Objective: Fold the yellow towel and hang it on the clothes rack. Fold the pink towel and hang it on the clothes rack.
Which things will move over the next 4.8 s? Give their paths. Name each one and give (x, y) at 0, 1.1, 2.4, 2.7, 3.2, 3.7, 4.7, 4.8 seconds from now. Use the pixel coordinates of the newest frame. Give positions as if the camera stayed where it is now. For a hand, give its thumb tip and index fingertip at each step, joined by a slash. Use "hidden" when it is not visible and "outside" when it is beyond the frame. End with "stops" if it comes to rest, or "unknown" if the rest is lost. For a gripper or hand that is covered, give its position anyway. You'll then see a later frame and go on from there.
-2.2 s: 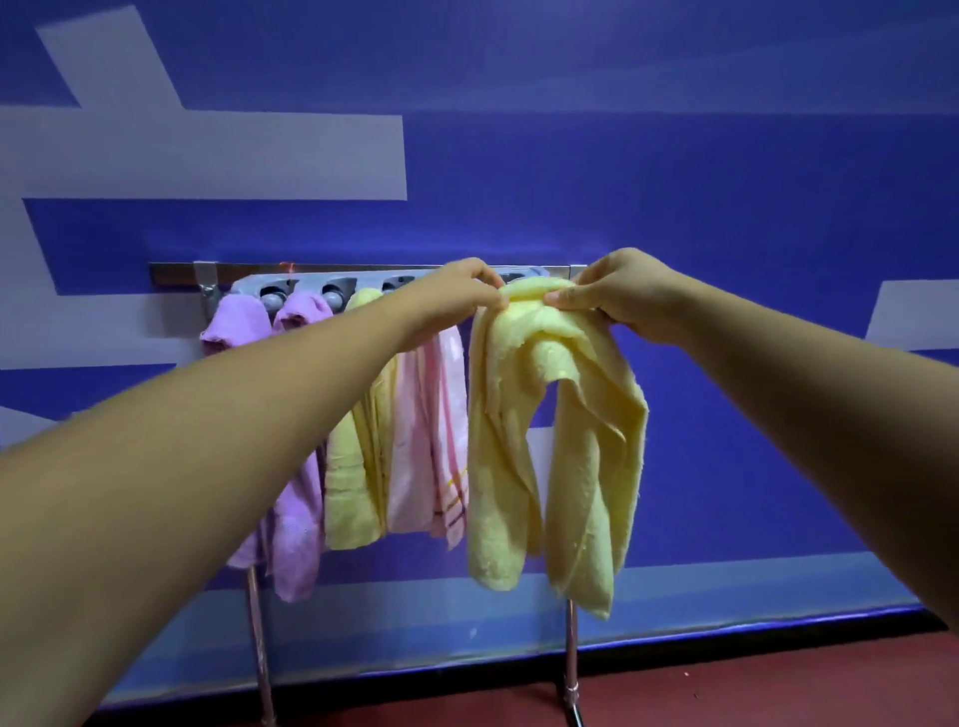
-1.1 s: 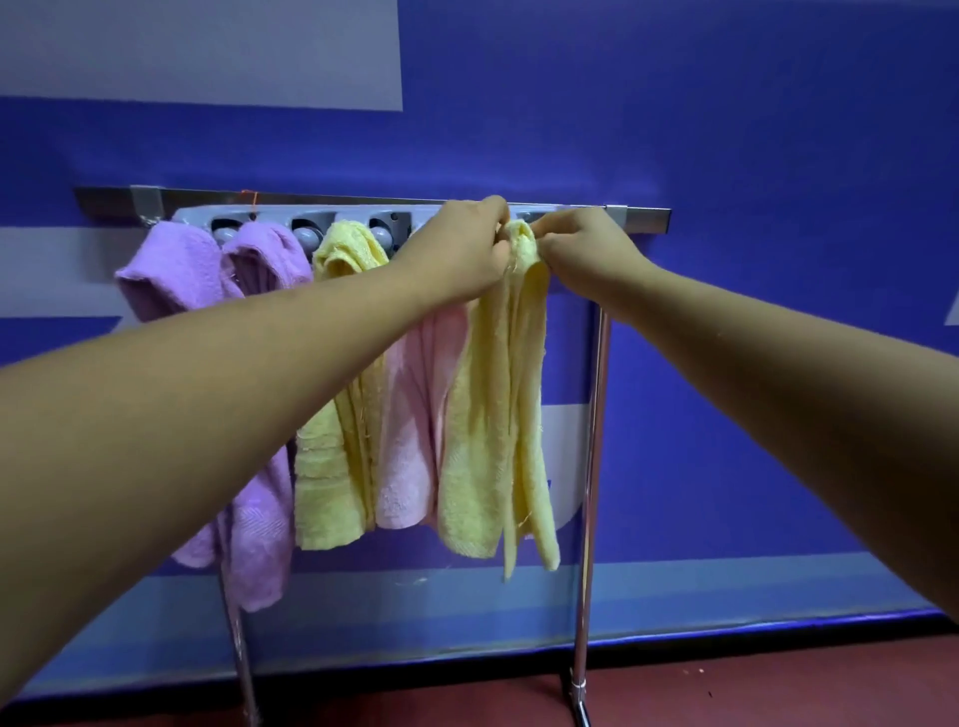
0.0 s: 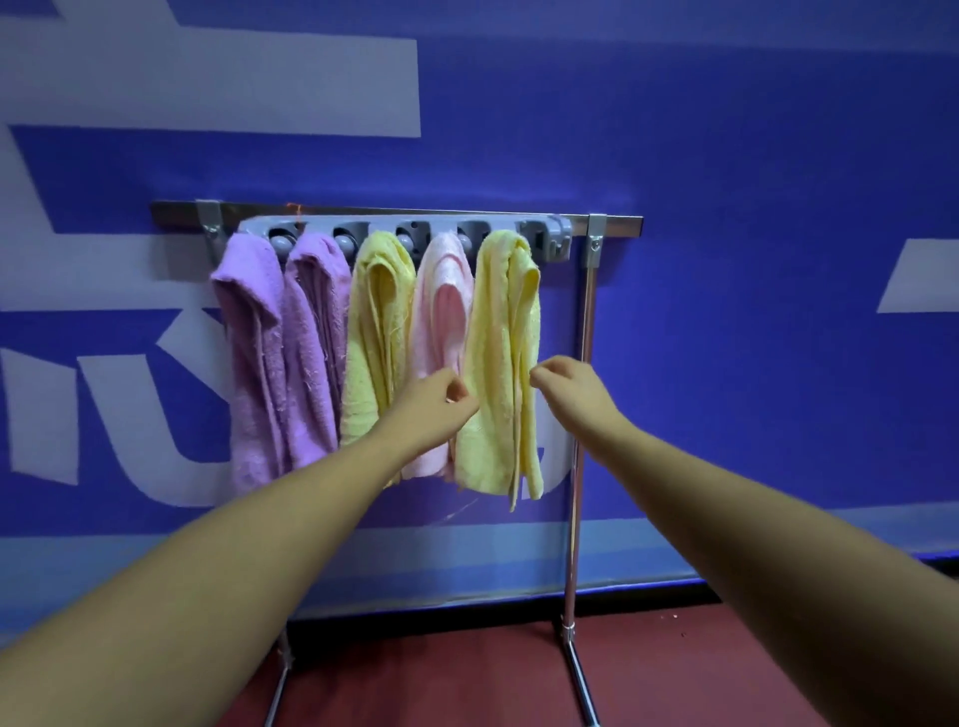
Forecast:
left hand: (471, 400)/(469, 403) outside (344, 694)/(342, 700) (303, 670)/(292, 681) outside/(303, 719) outside outside outside
right hand: (537, 377)/(533, 391) outside (398, 693)/(400, 701) (374, 666)/(381, 679) outside/(345, 672) (401, 679)/(400, 683) (406, 695)/(394, 689) (412, 701)/(404, 684)

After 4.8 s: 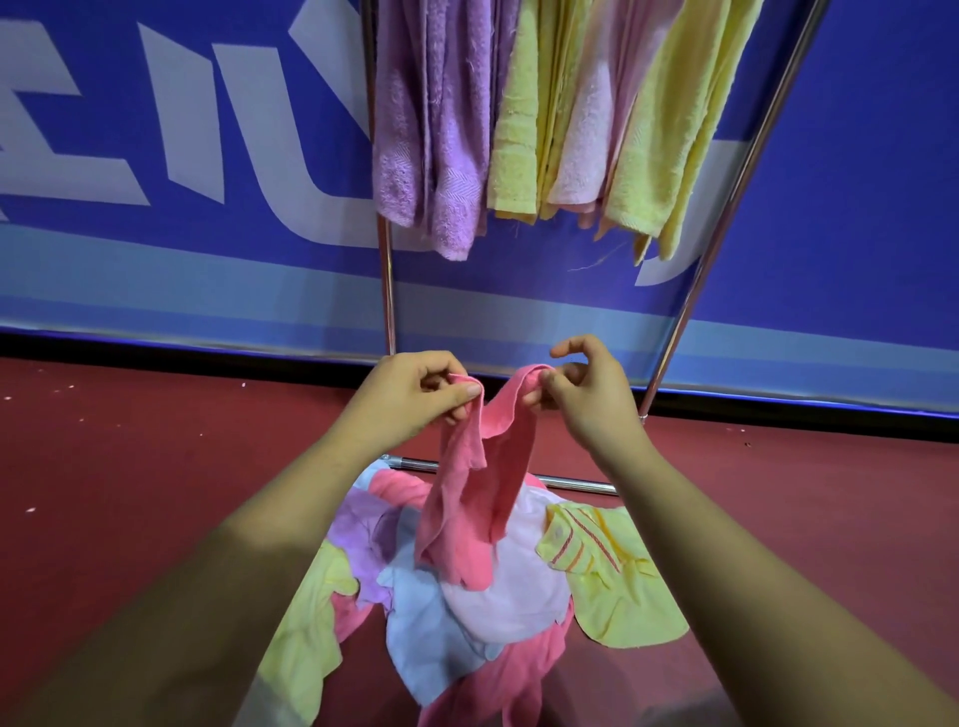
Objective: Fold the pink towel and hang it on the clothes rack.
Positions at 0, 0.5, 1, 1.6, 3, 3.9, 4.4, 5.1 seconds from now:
bright pink towel: (477, 472) (465, 470) (486, 460) (480, 348) (509, 421) (486, 422) (476, 428) (482, 408)
left hand: (475, 390)/(468, 397) (463, 376)/(458, 387) (429, 388)/(416, 387) (419, 238)/(419, 223) (485, 365)/(527, 363) (489, 301)/(486, 306) (487, 301)/(492, 305) (491, 280)/(468, 293)
right hand: (559, 377)/(557, 360) (496, 409)/(501, 417) (547, 373)/(568, 384) (601, 244)/(609, 244) (580, 282)/(587, 276) (527, 295)/(531, 277) (504, 312)/(500, 307) (544, 269)/(553, 276)

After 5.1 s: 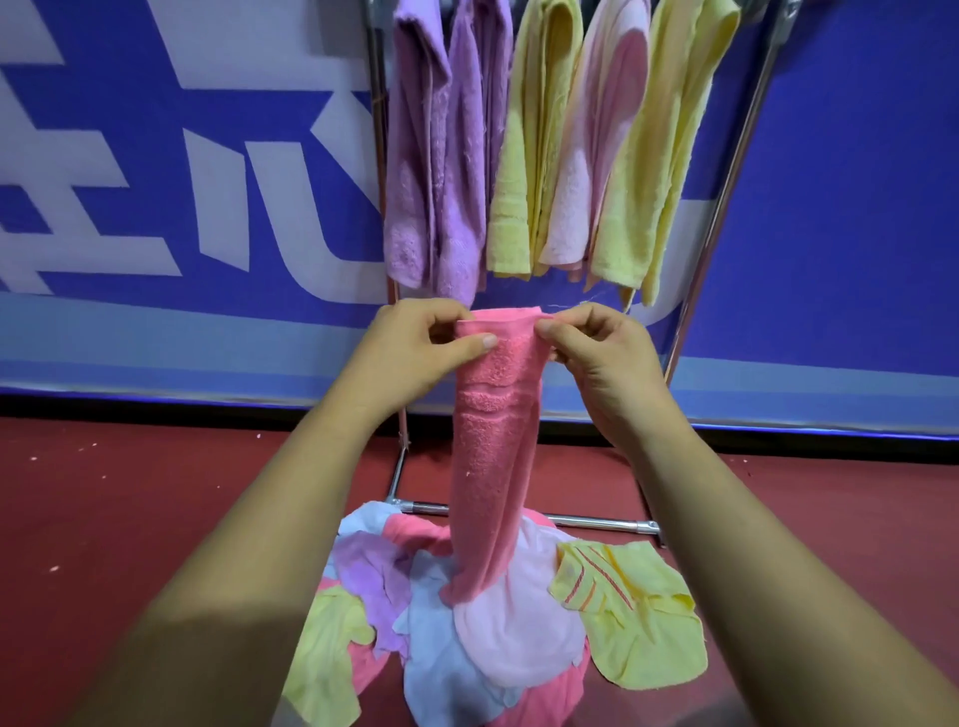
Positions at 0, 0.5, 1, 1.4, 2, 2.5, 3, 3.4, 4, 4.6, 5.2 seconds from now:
bright pink towel: (491, 450) (512, 435) (573, 426) (563, 407) (518, 422) (566, 382) (542, 443) (540, 427) (592, 421) (615, 337) (697, 268)
left hand: (494, 340)/(475, 351) (556, 124)/(512, 152) (601, 56)/(548, 74) (644, 73)/(606, 59) (576, 22)/(548, 41) (490, 163)/(556, 262) (571, 223)/(575, 209) (519, 203)/(532, 210) (623, 309)/(622, 296) (702, 185)/(708, 181) (749, 111)/(752, 126)
right hand: (538, 328)/(545, 334) (612, 133)/(644, 126) (681, 36)/(704, 41) (670, 16)/(694, 20) (578, 269)/(585, 285) (643, 140)/(615, 141) (643, 178)/(670, 225) (584, 300)/(575, 308) (694, 200)/(694, 212) (731, 262)/(746, 273) (785, 73)/(770, 95)

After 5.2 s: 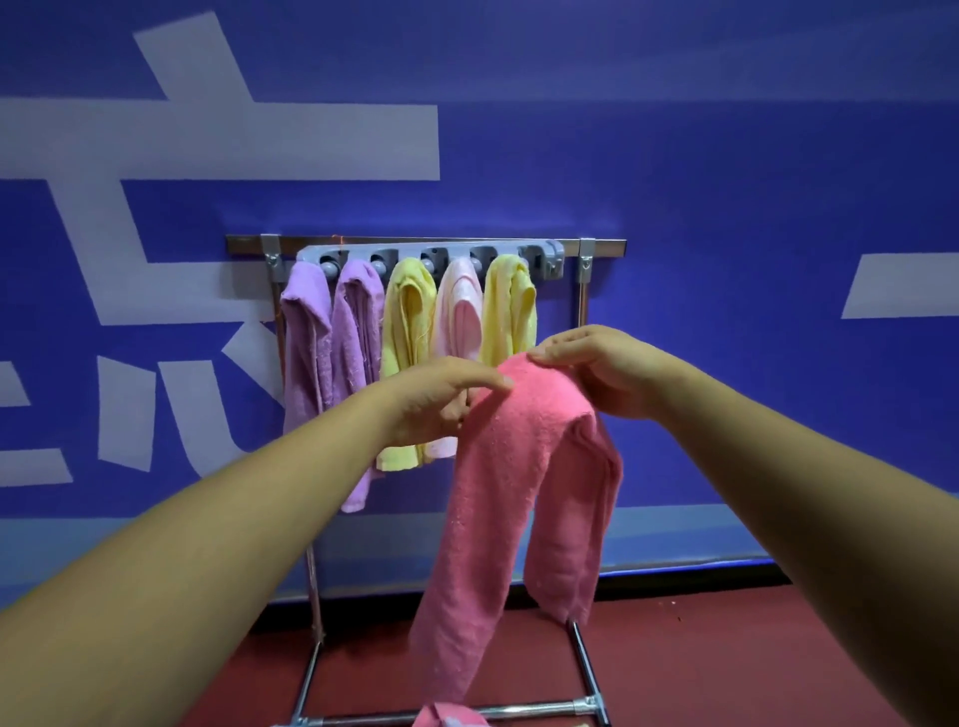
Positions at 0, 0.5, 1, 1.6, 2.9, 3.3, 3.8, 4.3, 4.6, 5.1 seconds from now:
bright pink towel: (517, 487) (585, 369) (569, 334) (559, 355) (508, 435) stops
pale pink towel: outside outside outside outside outside outside outside outside (389, 708) outside
left hand: (514, 392)/(522, 397) (572, 291)/(574, 285) (543, 265)/(535, 261) (548, 256)/(552, 246) (389, 513)/(386, 519) (360, 632)/(361, 641) outside outside (400, 695)/(394, 699) (337, 635)/(344, 625)
right hand: (536, 363)/(527, 380) (612, 274)/(596, 282) (578, 255)/(578, 257) (571, 275)/(567, 269) (482, 484)/(489, 491) (442, 641)/(454, 629) outside outside (435, 687)/(438, 690) (409, 644)/(413, 658)

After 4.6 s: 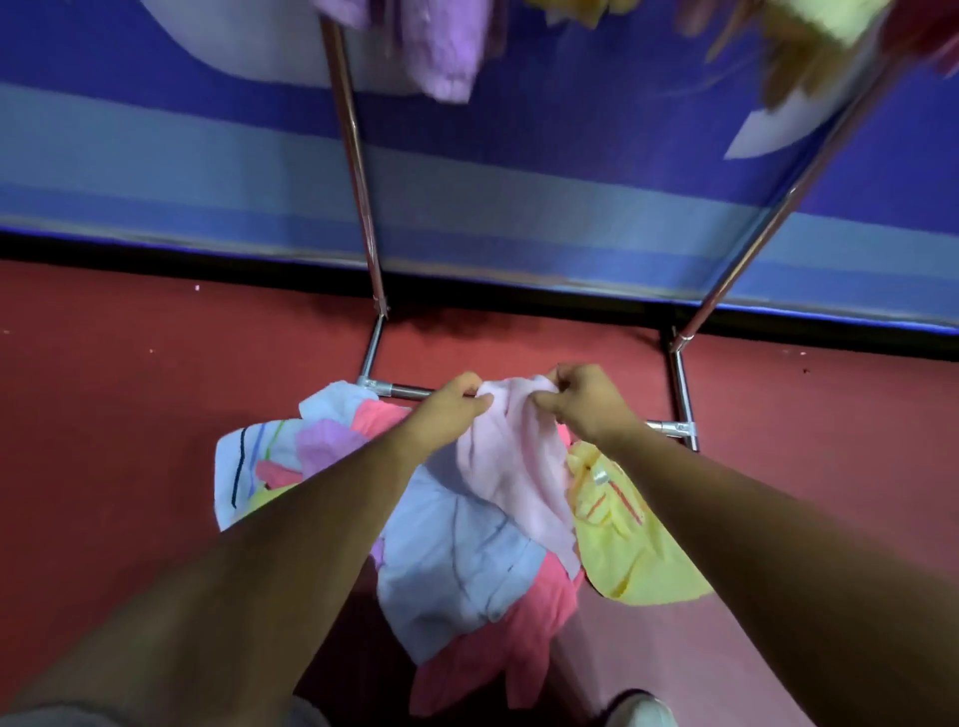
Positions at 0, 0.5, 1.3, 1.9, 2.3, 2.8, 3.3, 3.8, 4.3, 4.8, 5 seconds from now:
pale pink towel: (520, 462) (474, 608) outside outside outside outside outside (448, 699) (453, 667) outside outside
left hand: (488, 398)/(481, 402) (432, 337)/(447, 317) (416, 442)/(435, 409) (468, 429)/(485, 405) (456, 473)/(499, 441) (480, 403)/(507, 424) (486, 446)/(520, 461) (392, 339)/(380, 365) (346, 363)/(384, 360) (485, 484)/(509, 489) (477, 446)/(484, 464)
right hand: (538, 402)/(545, 408) (596, 385)/(611, 416) (527, 426)/(544, 444) (544, 462)/(560, 455) (545, 475)/(571, 491) (558, 472)/(583, 448) (517, 482)/(491, 445) (580, 455)/(617, 474) (615, 356)/(611, 402) (497, 445)/(489, 439) (513, 444)/(499, 428)

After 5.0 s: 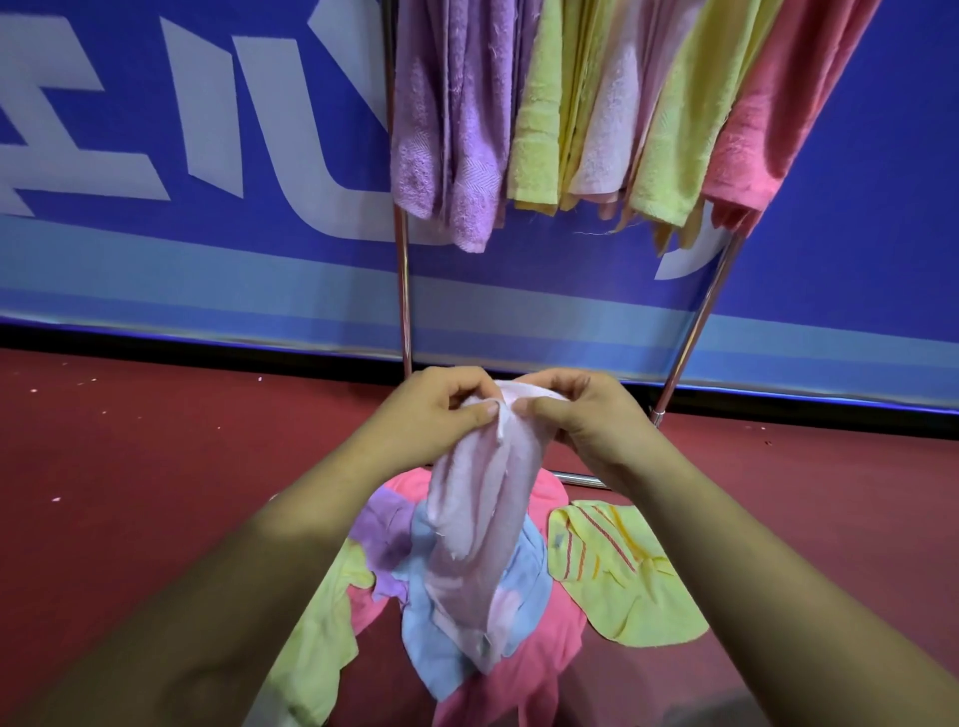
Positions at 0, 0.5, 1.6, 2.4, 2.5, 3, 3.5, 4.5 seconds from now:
pale pink towel: (479, 513) (467, 499) (498, 463) (511, 471) (514, 480) (504, 479) (487, 484) (502, 490)
left hand: (497, 406)/(501, 413) (483, 388)/(482, 398) (452, 321)/(448, 332) (490, 396)/(525, 392) (493, 412)/(532, 402) (514, 349)/(510, 350) (508, 348)/(503, 350) (475, 384)/(485, 374)
right hand: (514, 409)/(507, 399) (521, 393)/(512, 396) (610, 300)/(611, 314) (588, 303)/(593, 294) (584, 307)/(590, 299) (527, 336)/(532, 339) (513, 354)/(510, 348) (555, 363)/(546, 365)

